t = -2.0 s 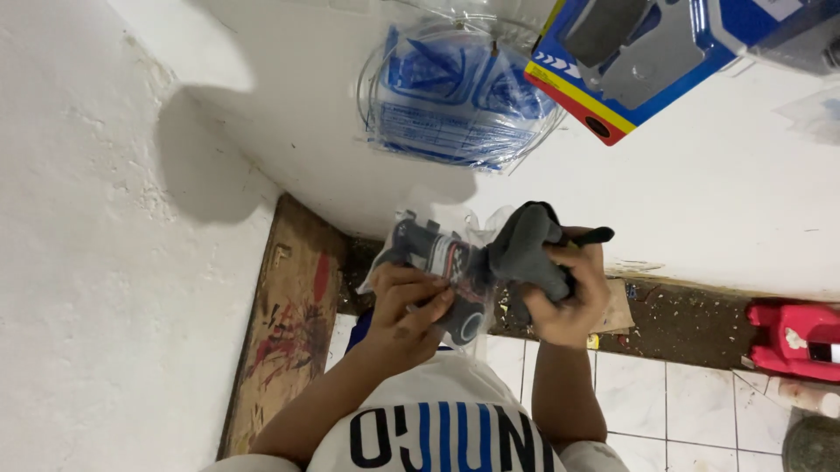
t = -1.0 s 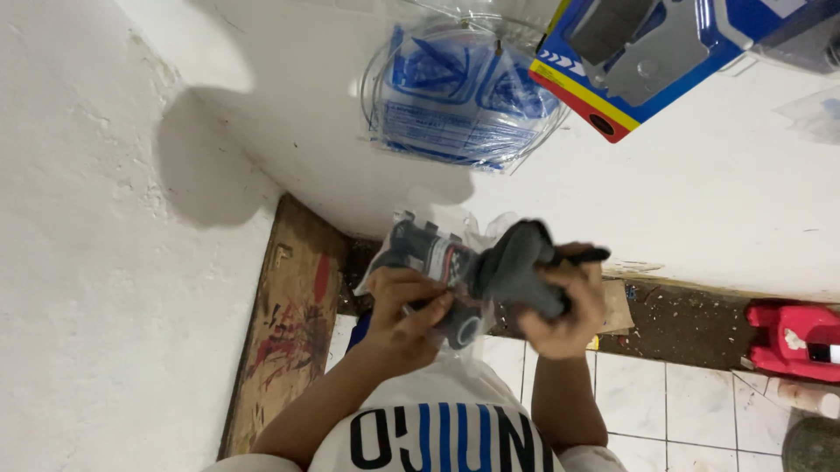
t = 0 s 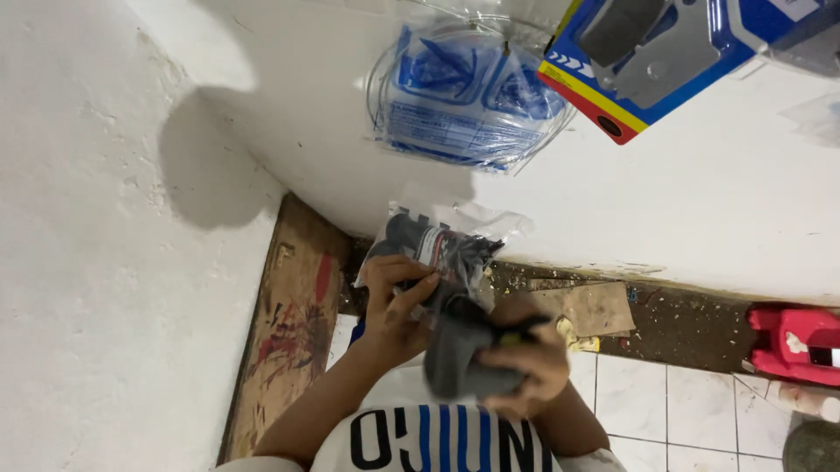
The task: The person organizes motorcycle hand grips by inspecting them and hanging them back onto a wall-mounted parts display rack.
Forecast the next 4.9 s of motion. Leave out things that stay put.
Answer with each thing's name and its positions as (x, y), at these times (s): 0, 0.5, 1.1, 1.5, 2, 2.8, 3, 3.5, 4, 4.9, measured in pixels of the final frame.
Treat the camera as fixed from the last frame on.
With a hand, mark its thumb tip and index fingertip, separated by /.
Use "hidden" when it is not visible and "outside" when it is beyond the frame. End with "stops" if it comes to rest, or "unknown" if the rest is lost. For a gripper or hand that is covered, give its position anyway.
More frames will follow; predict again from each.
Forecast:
black hand grips in clear plastic bag: (433, 260) (427, 256) (430, 259) (425, 254) (419, 250) (409, 252) (412, 260) (423, 245) (424, 229) (465, 262)
gray cleaning cloth with yellow patch: (467, 351) (458, 354) (488, 324) (479, 334) (475, 325) (473, 341) (523, 321) (561, 292) (561, 293) hidden
left hand: (447, 307)/(439, 279) (424, 289)/(442, 262) (436, 299)/(444, 280) (440, 291)/(442, 267) (436, 288)/(435, 261) (392, 260)/(374, 224) (374, 247)/(376, 217) (405, 250)/(404, 231) (382, 224)/(418, 223) (453, 290)/(453, 254)
right hand: (479, 397)/(482, 358) (465, 390)/(463, 361) (490, 359)/(501, 325) (477, 369)/(491, 338) (471, 360)/(488, 325) (480, 381)/(478, 340) (520, 359)/(527, 323) (559, 316)/(564, 292) (558, 316)/(571, 291) (455, 325)/(477, 300)

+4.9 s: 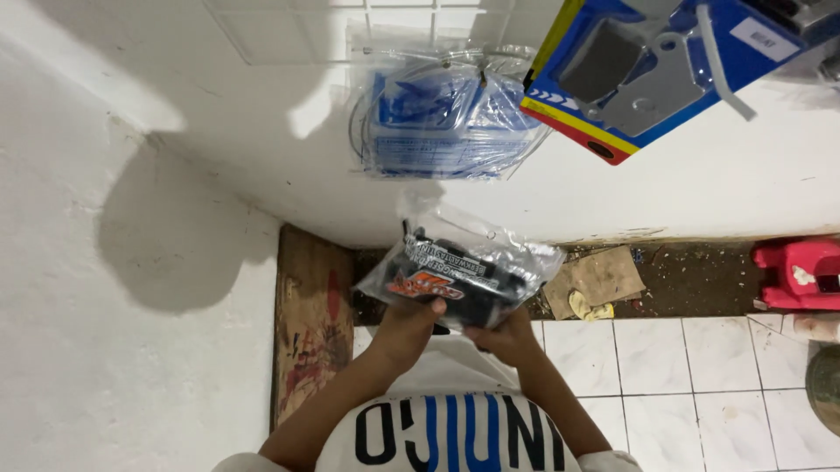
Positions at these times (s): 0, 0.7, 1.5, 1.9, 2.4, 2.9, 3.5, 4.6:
black hand grips in clear plastic bag: (457, 277) (439, 284) (439, 273) (428, 270) (445, 286) (447, 289) (447, 289) (466, 260)
gray cleaning cloth with yellow patch: hidden (522, 278) (559, 269) (473, 268) (499, 274) (513, 263) (510, 263) (457, 308)
left hand: (449, 310)/(444, 271) (367, 283)/(399, 298) (423, 317)/(419, 268) (429, 314)/(399, 258) (445, 333)/(426, 275) (437, 329)/(431, 302) (440, 328)/(435, 295) (439, 323)/(431, 305)
right hand: (458, 339)/(475, 312) (474, 342)/(483, 300) (523, 284)/(595, 251) (462, 294)/(563, 244) (486, 283)/(520, 259) (509, 271)/(538, 245) (508, 274)/(539, 245) (449, 336)/(473, 296)

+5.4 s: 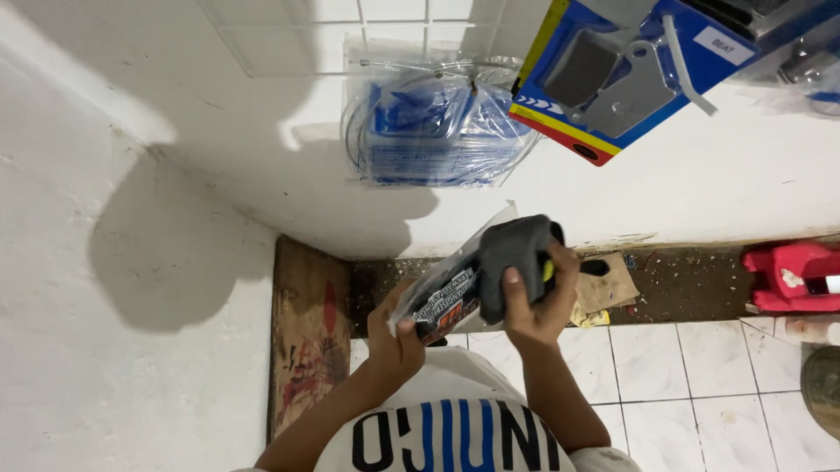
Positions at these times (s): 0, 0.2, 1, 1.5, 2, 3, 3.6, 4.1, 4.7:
black hand grips in clear plastic bag: (453, 286) (467, 259) (455, 283) (453, 292) (453, 291) (453, 290) (447, 293) (447, 291) (439, 298)
gray cleaning cloth with yellow patch: (514, 262) (453, 309) (520, 246) (533, 245) (534, 246) (531, 247) (524, 242) (524, 242) (531, 224)
left hand: (413, 318)/(436, 280) (408, 303)/(425, 295) (411, 308)/(433, 292) (417, 312)/(423, 300) (424, 315)/(414, 292) (422, 323)/(408, 320) (412, 319)/(418, 288) (409, 320)/(415, 291) (383, 317)/(392, 326)
right hand: (508, 270)/(541, 244) (443, 326)/(477, 287) (513, 252)/(541, 231) (526, 245)/(555, 224) (529, 248)/(562, 229) (517, 245)/(553, 225) (512, 245)/(546, 221) (518, 242)/(544, 220) (519, 228)/(548, 205)

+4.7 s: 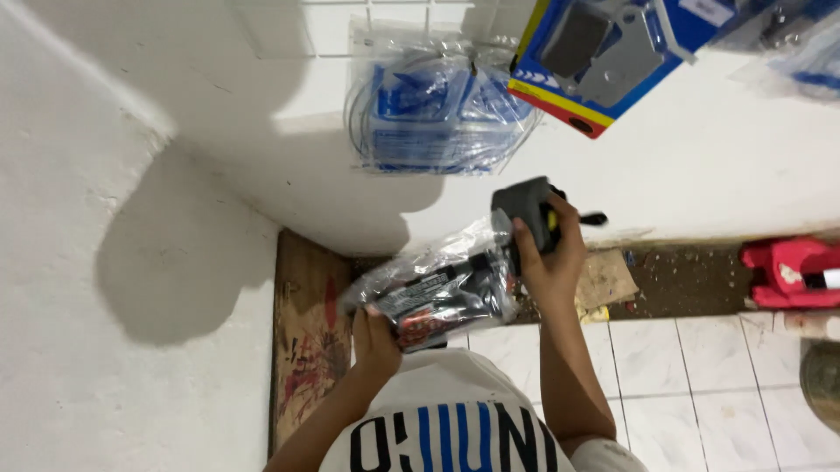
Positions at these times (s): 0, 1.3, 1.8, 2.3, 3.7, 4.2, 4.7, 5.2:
black hand grips in clear plastic bag: (436, 294) (448, 324) (449, 333) (443, 330) (418, 285) (480, 295) (469, 320) (460, 328)
gray cleaning cloth with yellow patch: (526, 218) (530, 308) (513, 287) (496, 301) (525, 273) (511, 261) (494, 269) (482, 277)
left hand: (379, 313)/(389, 322) (422, 273)/(445, 281) (421, 285)/(430, 294) (414, 283)/(422, 292) (351, 266)/(386, 258) (394, 289)/(410, 270) (459, 353)/(454, 296) (460, 344)/(450, 313)
right hand: (514, 222)/(543, 198) (532, 324)/(544, 265) (503, 310)/(516, 268) (490, 323)/(498, 287) (521, 274)/(508, 253) (488, 324)/(492, 291) (475, 326)/(485, 289) (474, 333)/(483, 294)

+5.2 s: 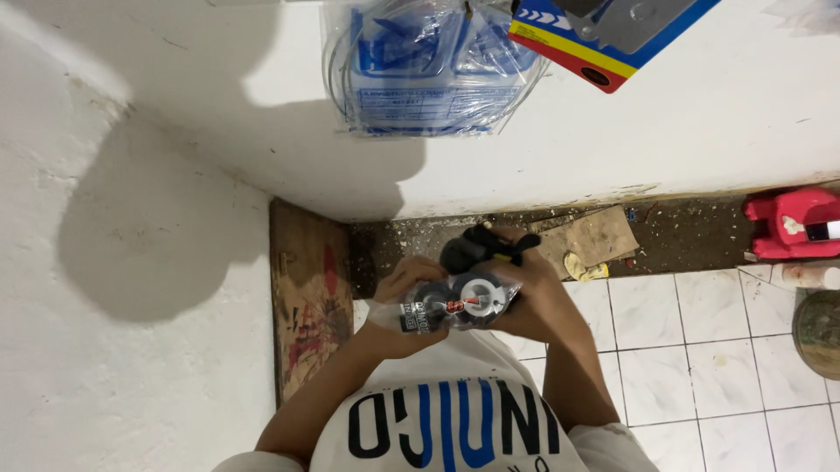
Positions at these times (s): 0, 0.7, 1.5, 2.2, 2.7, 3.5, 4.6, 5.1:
black hand grips in clear plastic bag: (454, 302) (440, 263) (435, 266) (450, 256) (447, 252) (423, 259) (454, 257) (472, 273)
gray cleaning cloth with yellow patch: (478, 248) (496, 280) (503, 267) (433, 321) (428, 315) (479, 260) (530, 223) hidden
left hand: (455, 319)/(444, 287) (425, 269)/(459, 249) (449, 286)/(454, 254) (438, 272)/(454, 240) (444, 289)/(453, 246) (450, 278)/(448, 234) (440, 305)/(470, 266) (462, 309)/(474, 291)
right hand: (469, 306)/(479, 265) (483, 285)/(520, 257) (500, 268)/(536, 243) (438, 338)/(446, 316) (442, 336)/(449, 297) (485, 264)/(509, 243) (543, 220)/(544, 199) (497, 260)/(474, 237)

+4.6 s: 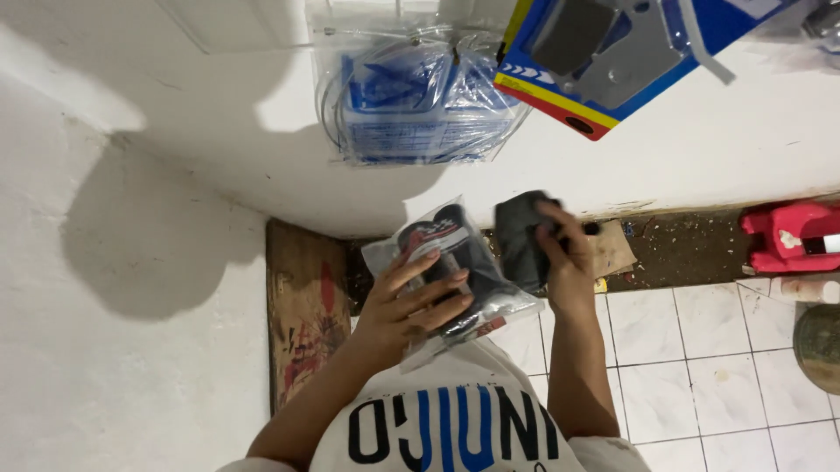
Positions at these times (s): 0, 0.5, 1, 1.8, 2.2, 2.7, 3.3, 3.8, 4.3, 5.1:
black hand grips in clear plastic bag: (449, 275) (469, 288) (461, 268) (459, 258) (448, 253) (451, 251) (482, 271) (474, 257) (450, 283) (430, 260)
gray cleaning cloth with yellow patch: (525, 237) hidden hidden (492, 309) (483, 303) (473, 311) (481, 324) (476, 318) (518, 300) (584, 243)
left hand: (436, 323)/(465, 284) (460, 325)/(471, 307) (412, 305)/(427, 262) (439, 267)/(455, 303) (456, 301)/(450, 312) (454, 305)/(441, 299) (448, 318)/(448, 333) (422, 295)/(434, 279) (405, 307)/(397, 268) (417, 291)/(408, 257)
right hand: (537, 234)/(537, 214) (493, 275)/(471, 252) (491, 276)/(495, 277) (474, 255)/(483, 285) (475, 260)/(472, 283) (477, 268)/(475, 297) (489, 290)/(489, 275) (475, 294)/(478, 286) (553, 327)/(493, 264) (561, 245)/(646, 206)

